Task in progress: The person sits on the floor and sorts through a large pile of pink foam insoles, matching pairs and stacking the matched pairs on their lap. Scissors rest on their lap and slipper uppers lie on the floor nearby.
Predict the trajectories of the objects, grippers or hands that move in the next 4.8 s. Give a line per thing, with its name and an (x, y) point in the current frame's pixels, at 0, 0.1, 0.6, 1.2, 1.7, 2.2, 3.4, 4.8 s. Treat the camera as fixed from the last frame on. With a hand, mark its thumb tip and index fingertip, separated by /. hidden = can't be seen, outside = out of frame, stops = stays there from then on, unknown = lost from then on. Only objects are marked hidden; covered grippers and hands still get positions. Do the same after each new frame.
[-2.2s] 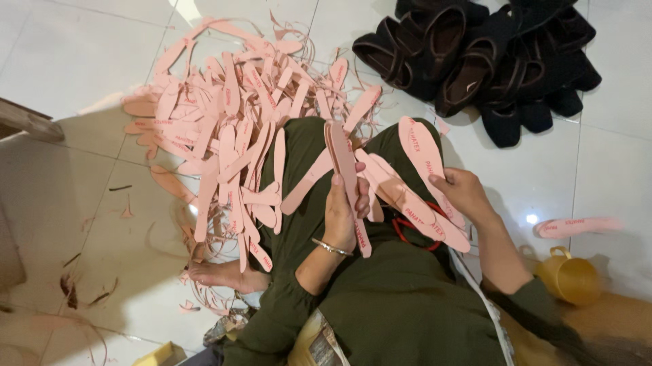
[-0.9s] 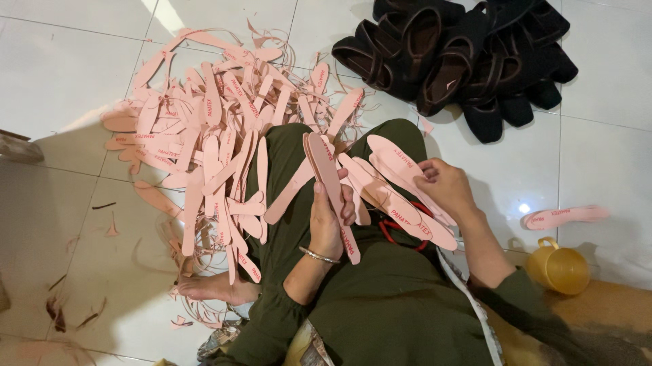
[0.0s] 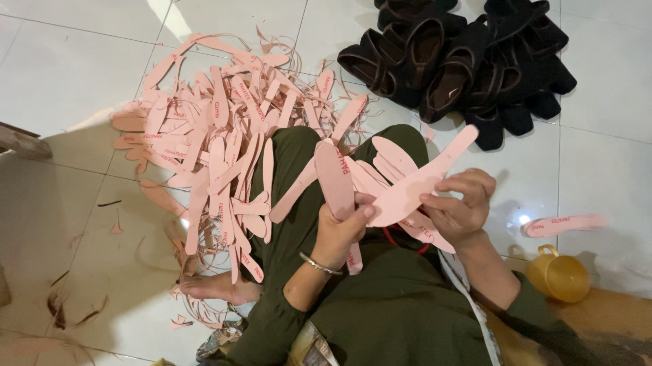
stack of pink foam insoles: (338, 195) (336, 197) (338, 198) (339, 191) (338, 186) (335, 184) (369, 187) (359, 193)
pink foam insole: (423, 180) (433, 176) (425, 171) (403, 160) (368, 187) (387, 183) (375, 185) (370, 196)
left hand: (369, 210)/(372, 205) (371, 212)/(373, 207) (369, 215)/(370, 211) (365, 201)/(369, 196) (345, 189)/(358, 177) (334, 187)/(357, 177) (364, 191)/(382, 194) (346, 192)/(379, 189)
right hand: (419, 193)/(426, 199) (418, 193)/(426, 201) (414, 190)/(421, 195) (403, 191)/(407, 171) (378, 209)/(376, 182) (398, 195)/(397, 192) (389, 185)/(387, 141) (382, 213)/(385, 197)

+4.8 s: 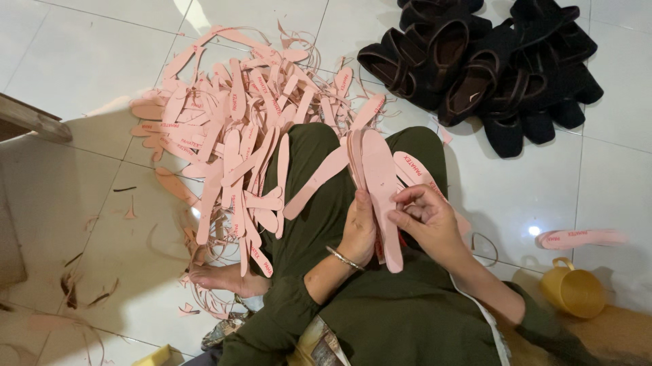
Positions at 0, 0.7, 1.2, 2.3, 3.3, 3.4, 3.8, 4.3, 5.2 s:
stack of pink foam insoles: (371, 193) (372, 194) (365, 198) (337, 205) (346, 202) (346, 202) (342, 201) (346, 197) (348, 200)
pink foam insole: (382, 197) (382, 196) (367, 199) hidden hidden hidden hidden hidden hidden
pink foam insole: (424, 189) (424, 189) (424, 189) (428, 189) (456, 180) (454, 179) (460, 164) (427, 181) (406, 207)
pink foam insole: hidden hidden hidden hidden (424, 188) (424, 188) (424, 188) (433, 182) (445, 173)
left hand: (359, 191)/(391, 190) (357, 193)/(396, 192) (356, 199)/(383, 190) (363, 198)/(356, 188) (367, 198)/(366, 199) (367, 198)/(365, 200) (367, 198)/(364, 196) (378, 204)/(374, 187) (380, 198)/(381, 197)
right hand: (393, 214)/(398, 198) (392, 217)/(397, 180) (381, 220)/(399, 170) (419, 200)/(431, 173) (481, 173)/(427, 177) (478, 172)/(425, 176) (474, 161)/(446, 155) (435, 181)/(429, 172) (441, 175)/(445, 171)

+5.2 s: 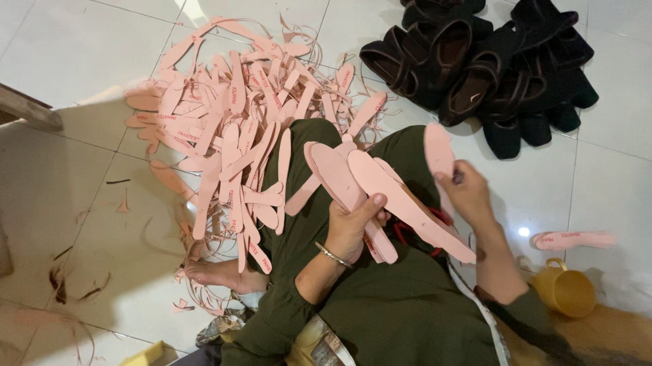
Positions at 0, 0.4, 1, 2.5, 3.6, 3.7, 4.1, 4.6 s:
stack of pink foam insoles: (347, 197) (341, 194) (354, 195) (349, 198) (359, 194) (363, 194) (367, 195) (362, 192)
pink foam insole: (405, 205) (396, 201) (386, 200) hidden hidden hidden hidden hidden
pink foam insole: (443, 173) (435, 202) (401, 200) (403, 187) (392, 186) (392, 188) (407, 201) hidden
left hand: (379, 196)/(381, 196) (377, 195)/(374, 200) (388, 206)/(389, 205) (385, 201)/(382, 197) (381, 199)/(374, 179) (389, 205)/(378, 182) (388, 207)/(389, 197) (385, 193)/(382, 187)
right hand: (438, 175)/(443, 171) (443, 199)/(430, 184) (410, 206)/(400, 199) (390, 230)/(395, 190) (386, 230)/(394, 203) (388, 229)/(392, 205) (402, 217)/(403, 212) (398, 210)/(396, 208)

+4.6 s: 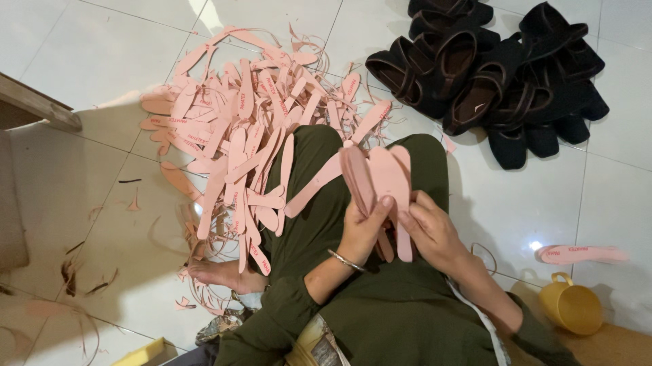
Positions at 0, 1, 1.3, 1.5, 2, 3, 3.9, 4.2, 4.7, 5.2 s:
stack of pink foam insoles: (365, 198) (376, 203) (377, 204) (369, 199) (369, 214) (371, 205) (375, 188) (381, 209) (494, 227) (492, 224)
left hand: (386, 200)/(384, 193) (395, 210)/(395, 190) (391, 206)/(392, 187) (386, 206)/(391, 187) (398, 214)/(380, 205) (388, 193)/(376, 186) (392, 191)/(376, 183) (415, 220)/(417, 192) (372, 208)/(366, 182) (380, 213)/(376, 191)
right hand: (399, 217)/(398, 215) (397, 224)/(392, 191) (388, 231)/(385, 206) (385, 242)/(399, 199) (387, 241)/(385, 217) (388, 253)/(387, 223) (400, 210)/(418, 160) (397, 226)/(395, 214) (490, 223)/(498, 219) (487, 225)/(495, 221)

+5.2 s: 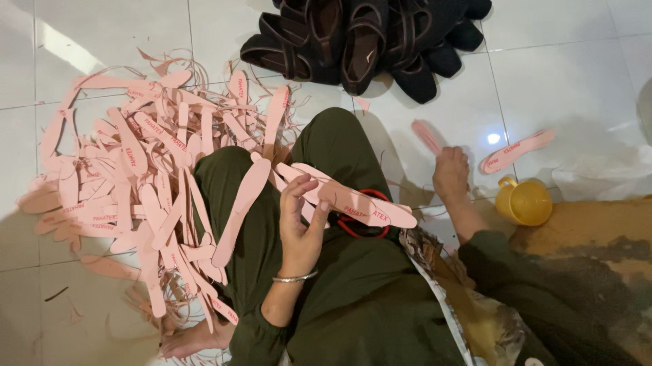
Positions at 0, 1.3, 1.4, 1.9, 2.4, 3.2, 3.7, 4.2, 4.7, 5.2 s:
stack of pink foam insoles: (440, 153) (323, 212) (323, 212) (328, 214) (330, 215) (310, 216) (317, 208) (435, 121) (459, 141) (455, 147)
left hand: (327, 203)/(314, 184) (333, 187)/(331, 165) (333, 185)/(332, 163) (334, 191)/(343, 175) (332, 194)/(340, 182) (314, 215)/(304, 186) (325, 213)/(301, 179) (305, 217)/(276, 176) (331, 235)/(324, 214) (280, 213)/(273, 201)
right hand: (436, 156)/(441, 148) (361, 208)/(353, 188) (361, 207)/(352, 185) (374, 199)/(361, 183) (382, 186)/(366, 182) (337, 227)/(328, 219) (336, 243)/(346, 223) (429, 139)/(431, 135) (447, 145)/(468, 138) (412, 130)/(433, 95)

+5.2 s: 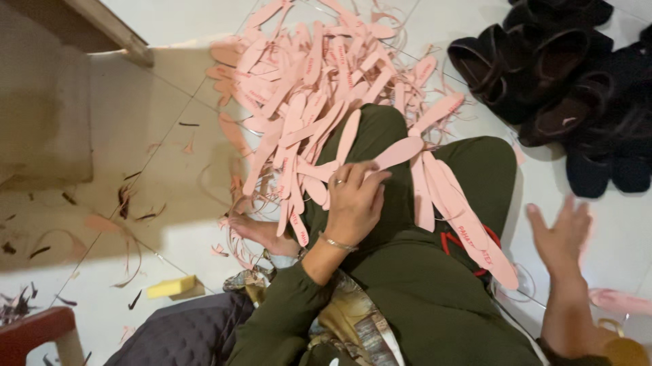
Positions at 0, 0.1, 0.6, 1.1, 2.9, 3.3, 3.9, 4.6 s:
pink foam insole: (261, 159) (261, 159) (261, 159) (261, 159) (261, 159) (261, 159) (266, 139) (457, 217)
left hand: (378, 188)/(384, 174) (378, 180)/(379, 160) (380, 173)/(378, 158) (384, 171)/(379, 154) (382, 170)/(376, 153) (322, 150)/(316, 140) (259, 153)/(253, 148) (331, 111)/(311, 103)
right hand: (527, 209)/(572, 194) (486, 213)/(528, 182) (434, 221)/(468, 177) (440, 219)/(473, 175) unknown

